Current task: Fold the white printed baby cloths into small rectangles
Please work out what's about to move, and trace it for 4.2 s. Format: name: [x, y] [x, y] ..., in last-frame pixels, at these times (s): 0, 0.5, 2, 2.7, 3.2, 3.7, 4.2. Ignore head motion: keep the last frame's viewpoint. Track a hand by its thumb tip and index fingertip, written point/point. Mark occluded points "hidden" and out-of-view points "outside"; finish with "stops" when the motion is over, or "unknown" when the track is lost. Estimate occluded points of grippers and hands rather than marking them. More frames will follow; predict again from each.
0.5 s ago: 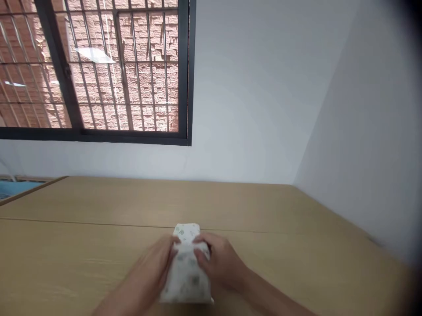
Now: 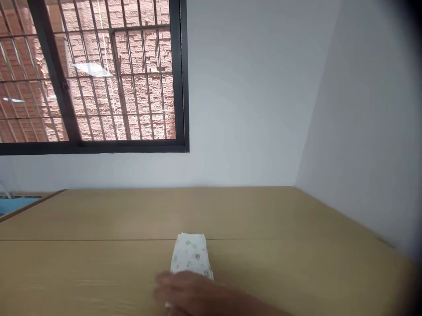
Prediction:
white printed baby cloth: [191, 261] [190, 271] [189, 273] [190, 277] [196, 264] [193, 269] [193, 265]
right hand: [176, 303]/[164, 276] [180, 267]/[171, 252] [188, 284]/[182, 255] [228, 276]/[220, 245] [206, 263]/[199, 251] [200, 223]/[199, 211] [180, 304]/[163, 295]

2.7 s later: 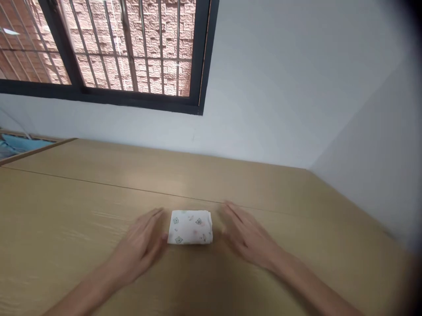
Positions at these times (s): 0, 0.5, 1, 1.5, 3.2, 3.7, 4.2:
white printed baby cloth: [191, 227] [197, 219] [194, 222] [193, 219] hidden hidden hidden
left hand: [163, 238]/[163, 213] [179, 224]/[187, 221] [183, 231]/[182, 214] [203, 261]/[206, 244] unknown
right hand: [226, 233]/[223, 208] [207, 220]/[201, 210] [206, 187]/[207, 176] [180, 245]/[165, 235] unknown

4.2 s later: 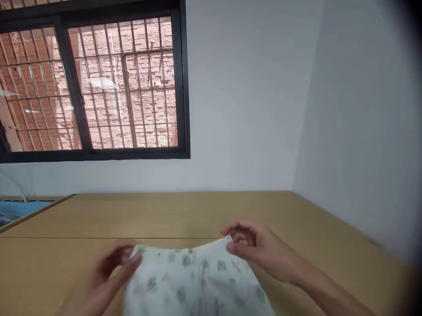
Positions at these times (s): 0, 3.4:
white printed baby cloth: [194, 283] [170, 270]
right hand: [227, 245]/[223, 237] [149, 267]/[143, 251]

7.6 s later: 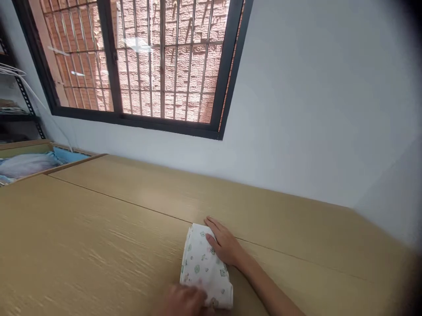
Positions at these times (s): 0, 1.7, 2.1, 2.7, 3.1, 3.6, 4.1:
right hand: [208, 233]/[205, 220] [219, 230]/[211, 228] stops

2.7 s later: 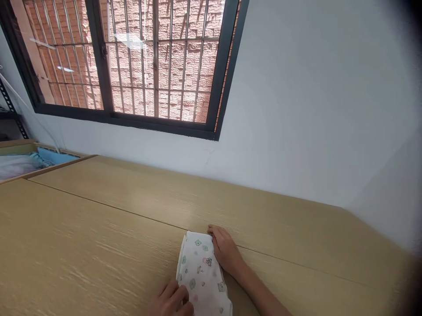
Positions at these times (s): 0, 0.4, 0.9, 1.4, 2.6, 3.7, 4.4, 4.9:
white printed baby cloth: [202, 277] [202, 277] [202, 276] [202, 278] [202, 275] outside outside [208, 311]
left hand: [191, 309]/[186, 310] [194, 308]/[187, 309] [183, 294]/[190, 300] [177, 301]/[180, 310] [175, 300]/[182, 304] outside outside [187, 306]/[183, 305]
right hand: [216, 237]/[207, 235] [216, 237]/[207, 235] [216, 238]/[207, 235] [216, 237]/[207, 235] [216, 231]/[210, 227] unknown

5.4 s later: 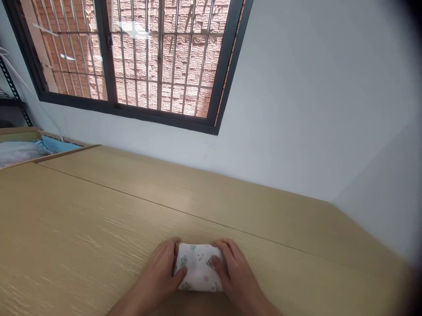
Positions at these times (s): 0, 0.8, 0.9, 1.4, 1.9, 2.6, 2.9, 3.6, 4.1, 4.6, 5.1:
white printed baby cloth: [199, 268] [194, 268] [193, 268] [195, 266] [197, 266] [196, 267] [195, 266] [197, 266] [197, 261] [199, 255] [192, 254]
left hand: [180, 267]/[181, 247] [180, 266]/[191, 250] [181, 266]/[191, 249] [177, 265]/[192, 250] [180, 264]/[194, 263] [181, 261]/[190, 257] [184, 265]/[191, 259] [181, 263]/[192, 252] [179, 279]/[194, 250] [185, 256]/[187, 246] [191, 284]/[200, 267]
right hand: [216, 256]/[211, 246] [204, 269]/[198, 249] [204, 269]/[197, 250] [206, 264]/[202, 251] [212, 265]/[203, 258] [209, 267]/[201, 262] [209, 267]/[200, 261] [209, 261]/[207, 255] [205, 280]/[200, 250] [214, 242]/[215, 229] [197, 240]/[194, 216]

